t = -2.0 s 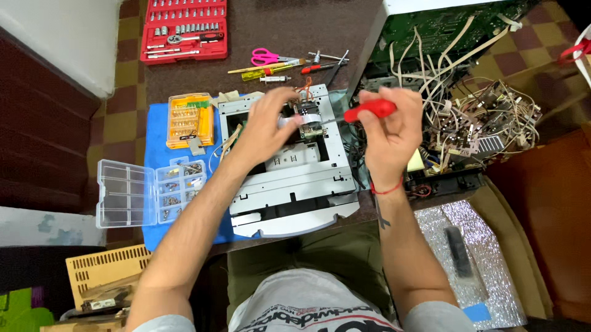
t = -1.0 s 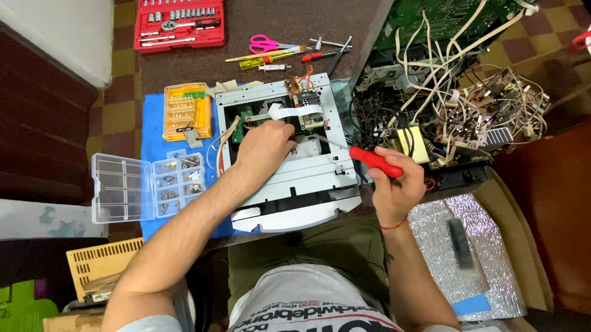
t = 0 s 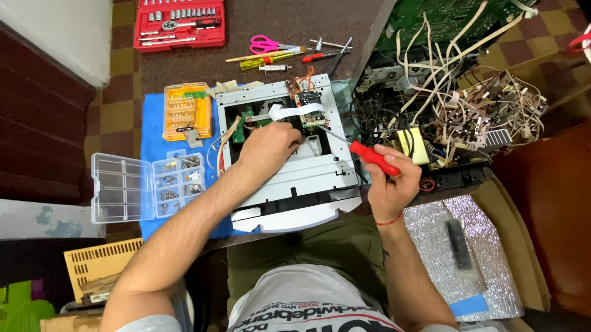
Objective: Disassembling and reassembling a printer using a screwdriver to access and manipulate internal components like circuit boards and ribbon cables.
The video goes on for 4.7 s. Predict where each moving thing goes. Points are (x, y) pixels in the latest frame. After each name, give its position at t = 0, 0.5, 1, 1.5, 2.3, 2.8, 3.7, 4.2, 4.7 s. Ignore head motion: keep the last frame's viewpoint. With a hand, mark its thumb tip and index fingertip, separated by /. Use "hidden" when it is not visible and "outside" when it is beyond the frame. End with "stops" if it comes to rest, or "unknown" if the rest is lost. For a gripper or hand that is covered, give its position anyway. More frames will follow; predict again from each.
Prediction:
red-handled screwdriver: (363, 152) (364, 153) (374, 152) (375, 127) (365, 91) (351, 79) (351, 81) (350, 80) (336, 75)
left hand: (295, 146)/(296, 145) (295, 145)/(299, 138) (287, 146)/(295, 140) (289, 143)/(293, 145) (311, 132)/(309, 87) (315, 132)/(308, 89) (311, 131)/(308, 92) (314, 128)/(310, 94) (316, 127)/(309, 91)
right hand: (370, 162)/(389, 156) (372, 163)/(391, 157) (383, 161)/(401, 156) (379, 136)/(409, 126) (370, 84)/(400, 51) (349, 73)/(369, 40) (350, 76)/(372, 42) (346, 72)/(370, 36) (337, 73)/(343, 27)

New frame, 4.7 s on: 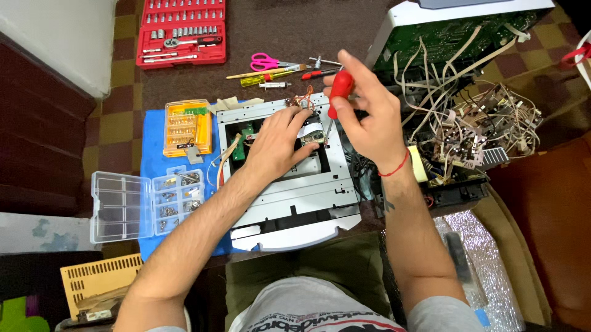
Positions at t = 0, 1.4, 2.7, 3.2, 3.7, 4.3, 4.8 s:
right hand: (337, 97)/(344, 56) (359, 90)/(356, 54) (347, 93)/(350, 59) (337, 89)/(349, 54) (350, 90)/(356, 55) (345, 91)/(337, 63) (344, 94)/(340, 61)

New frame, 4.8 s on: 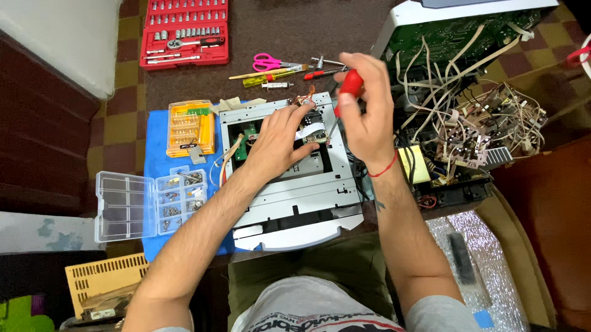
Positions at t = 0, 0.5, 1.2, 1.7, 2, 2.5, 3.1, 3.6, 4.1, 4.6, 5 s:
red-handled screwdriver: (343, 100) (342, 100) (344, 99) (352, 97) (357, 100) (367, 101) (363, 103) (353, 104) (348, 102) (343, 101) (342, 103)
right hand: (347, 93)/(343, 60) (347, 90)/(341, 66) (348, 86)/(358, 57) (345, 87)/(355, 57) (359, 85)/(378, 53) (371, 89)/(400, 58) (364, 92)/(395, 54) (349, 95)/(374, 58) (338, 97)/(356, 61) (353, 96)/(343, 65) (351, 93)/(344, 67)

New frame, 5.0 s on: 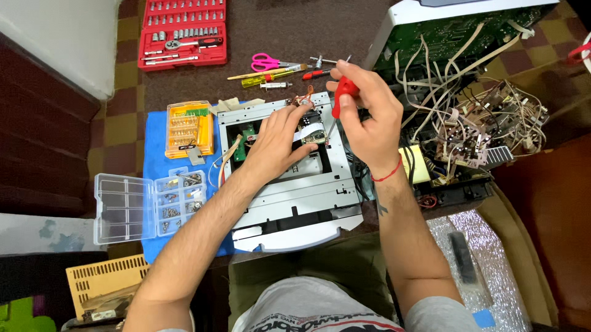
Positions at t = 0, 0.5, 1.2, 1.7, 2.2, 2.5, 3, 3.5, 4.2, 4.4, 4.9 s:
right hand: (348, 94)/(340, 67) (333, 94)/(342, 67) (350, 91)/(350, 59) (353, 94)/(342, 65) (349, 92)/(337, 66) (348, 89)/(342, 61) (359, 94)/(342, 64) (324, 92)/(336, 59) (347, 86)/(338, 55) (345, 86)/(336, 56) (353, 87)/(336, 68)

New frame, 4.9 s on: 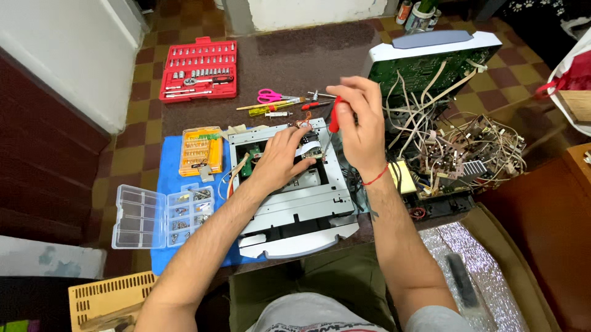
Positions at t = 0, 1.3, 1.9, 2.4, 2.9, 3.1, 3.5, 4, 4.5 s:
right hand: (344, 102)/(330, 88) (346, 107)/(335, 82) (330, 110)/(335, 89) (330, 110)/(337, 87) (343, 107)/(339, 85) (352, 107)/(334, 91) (345, 110)/(333, 89) (331, 111)/(337, 87) (329, 115)/(336, 88)

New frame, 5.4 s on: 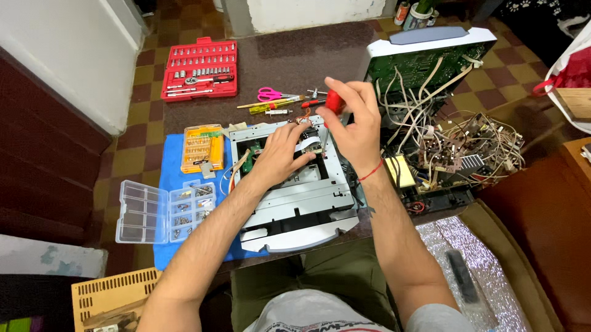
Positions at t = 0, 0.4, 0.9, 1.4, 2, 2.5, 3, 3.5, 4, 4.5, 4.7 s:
red-handled screwdriver: (331, 110) (330, 111) (332, 111) (333, 112) (330, 111) (330, 111) (332, 112) (335, 110) (344, 116) (353, 118) (348, 117)
right hand: (324, 105)/(331, 79) (322, 105)/(330, 82) (329, 104)/(327, 81) (335, 104)/(331, 80) (321, 106)/(328, 80) (326, 104)/(329, 78) (338, 103)/(331, 78) (342, 99)/(345, 69) (349, 109)/(357, 82) (357, 112)/(375, 86) (349, 111)/(365, 84)

